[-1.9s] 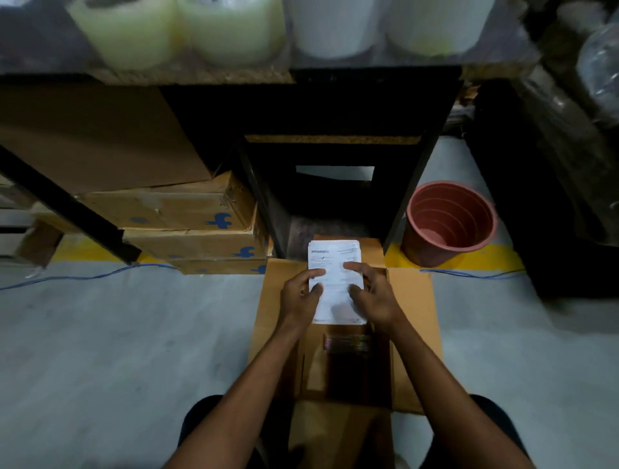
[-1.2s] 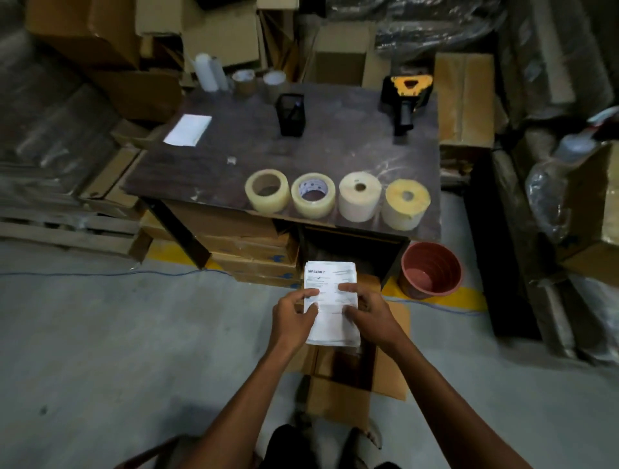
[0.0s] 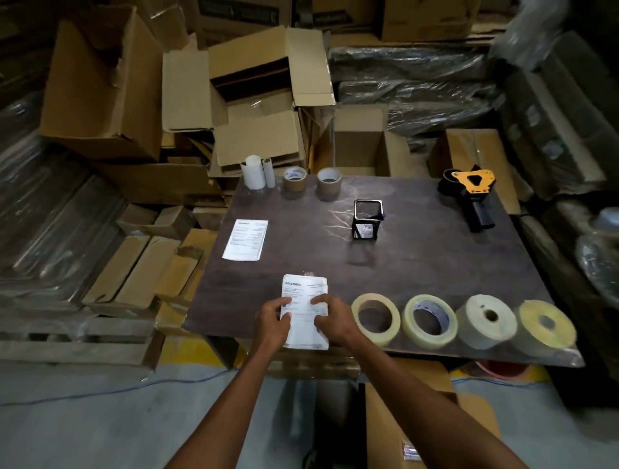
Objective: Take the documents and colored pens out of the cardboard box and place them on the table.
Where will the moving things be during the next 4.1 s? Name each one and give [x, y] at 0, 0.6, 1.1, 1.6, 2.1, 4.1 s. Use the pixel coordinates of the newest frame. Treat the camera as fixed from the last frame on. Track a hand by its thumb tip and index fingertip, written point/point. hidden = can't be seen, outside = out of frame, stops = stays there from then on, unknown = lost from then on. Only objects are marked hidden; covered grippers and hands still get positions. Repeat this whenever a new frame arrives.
pack of colored pens: [412, 452] [412, 452] [412, 452] [412, 452] [412, 452] [427, 443]
left hand: [286, 316]/[288, 302] [288, 314]/[291, 301] [304, 312]/[308, 303] [393, 395]/[399, 387] outside/[485, 466] [418, 449]/[419, 447]
right hand: [319, 319]/[315, 306] [313, 314]/[315, 298] [322, 313]/[324, 298] [411, 390]/[401, 377] outside [429, 458]/[427, 452]

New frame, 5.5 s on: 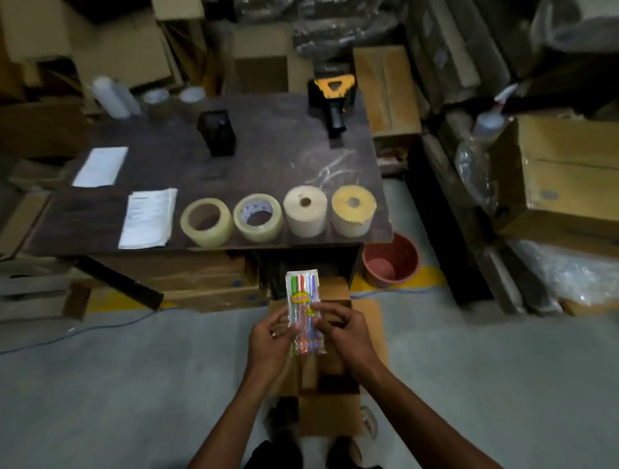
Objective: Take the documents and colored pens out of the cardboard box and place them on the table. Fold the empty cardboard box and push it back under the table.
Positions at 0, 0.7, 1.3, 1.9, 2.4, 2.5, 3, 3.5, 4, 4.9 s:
pack of colored pens: [305, 311] [134, 240] [92, 221] [97, 220] [97, 220] [97, 220] [97, 220] hidden hidden hidden
brown cardboard box: [329, 358] [329, 358] [329, 358] [329, 358] [329, 358] [329, 358] [329, 358] [329, 358] [329, 358] [324, 338]
left hand: [295, 328]/[293, 308] [119, 253]/[117, 233] [71, 230]/[77, 220] [70, 228]/[77, 220] [95, 253]/[95, 244] [113, 266]/[116, 259] [258, 340]/[263, 333] [299, 392]/[306, 386] [309, 410]/[306, 404] [318, 392]/[311, 376]
right hand: [314, 322]/[312, 306] [145, 249]/[141, 236] [99, 223]/[97, 218] [101, 224]/[104, 218] [145, 250]/[135, 239] [166, 261]/[154, 252] [292, 336]/[281, 324] [352, 404]/[346, 394] [347, 407]/[344, 403] [327, 399]/[332, 386]

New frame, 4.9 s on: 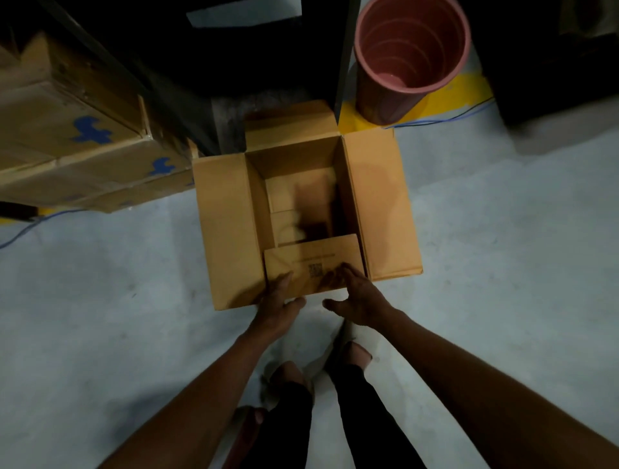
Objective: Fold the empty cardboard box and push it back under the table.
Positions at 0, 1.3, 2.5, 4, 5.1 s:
left hand: [306, 299]/[291, 275] [294, 302]/[282, 277] [230, 281]/[200, 257] [305, 304]/[294, 251] [301, 291]/[282, 238]
right hand: [323, 306]/[328, 284] [281, 150]/[310, 125] [316, 211]/[318, 161] [327, 254]/[328, 230] [330, 270]/[335, 233]

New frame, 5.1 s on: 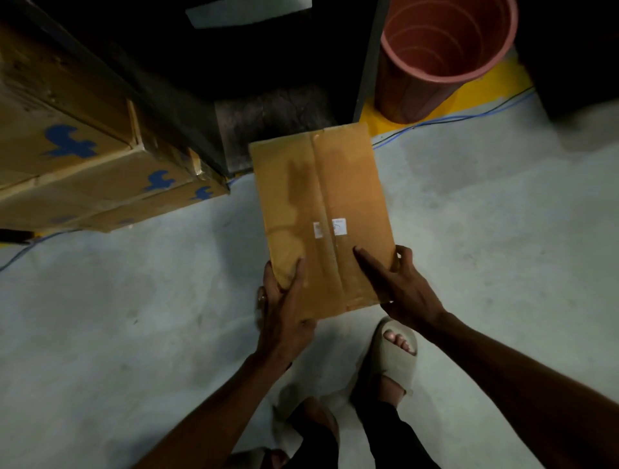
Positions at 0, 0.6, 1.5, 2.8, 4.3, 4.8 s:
brown cardboard box: [324, 220] [303, 225] [288, 174] [272, 123] [269, 114] [267, 111]
left hand: [324, 324]/[300, 262] [306, 272]/[270, 220] [283, 231]/[250, 180] [272, 207]/[264, 155] [266, 202]/[256, 141] [255, 210]/[246, 143]
right hand: [358, 299]/[362, 253] [332, 252]/[334, 209] [304, 223]/[318, 159] [323, 182]/[304, 150] [337, 181]/[309, 137] [327, 172]/[298, 119]

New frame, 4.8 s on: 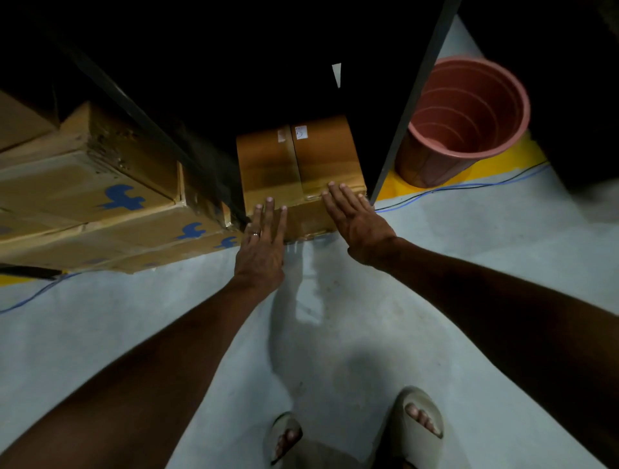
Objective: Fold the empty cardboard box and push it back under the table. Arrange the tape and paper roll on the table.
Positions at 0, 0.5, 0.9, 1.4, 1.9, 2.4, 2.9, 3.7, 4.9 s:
brown cardboard box: [301, 176] [301, 167] [295, 164] [295, 164] [295, 164] [295, 164] [295, 164] hidden hidden
left hand: [280, 265]/[279, 203] [286, 227]/[279, 179] [283, 227]/[280, 195] [163, 247]/[187, 164] unknown
right hand: [353, 234]/[328, 185] [350, 213]/[326, 165] [333, 219]/[320, 175] [294, 240]/[294, 184] unknown

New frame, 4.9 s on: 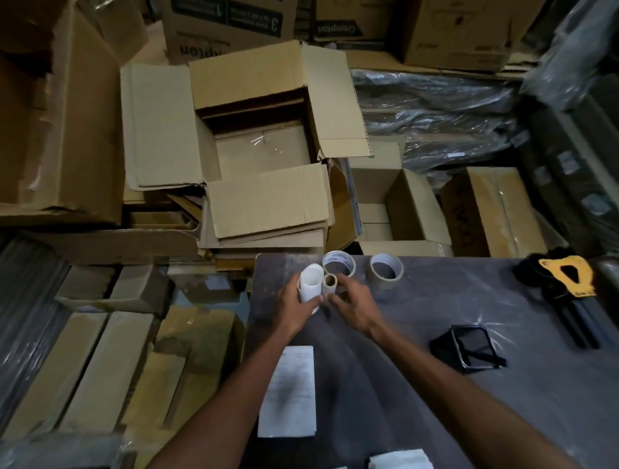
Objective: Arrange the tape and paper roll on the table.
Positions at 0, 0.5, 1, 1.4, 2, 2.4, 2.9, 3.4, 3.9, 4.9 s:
wide white paper roll: [310, 284] [377, 374] [390, 412] stops
thin white paper roll: [329, 286] [399, 375] [417, 406] [419, 406] stops
brown tape roll: [339, 265] [339, 265] [339, 265] [339, 265] [339, 265] [339, 268] [338, 266] [350, 316] [374, 365] [407, 396]
brown tape roll: [385, 270] [385, 270] [385, 270] [385, 270] [385, 270] [384, 270] [382, 267] [383, 307] [407, 371] [454, 403]
left hand: [323, 298]/[309, 277] [393, 403]/[384, 371] [408, 443]/[401, 409] [389, 455]/[381, 400] [343, 341]/[339, 319] [354, 286]/[329, 250] [354, 277]/[333, 252] [369, 334]/[344, 299] [395, 393]/[370, 344] [371, 427]/[375, 411]
right hand: [328, 295]/[326, 283] [410, 396]/[405, 380] [432, 429]/[424, 404] [437, 431]/[426, 406] [426, 326]/[420, 312] [377, 282]/[403, 253] [375, 276]/[396, 251] [389, 326]/[389, 287] [427, 382]/[406, 346] [494, 429]/[474, 399]

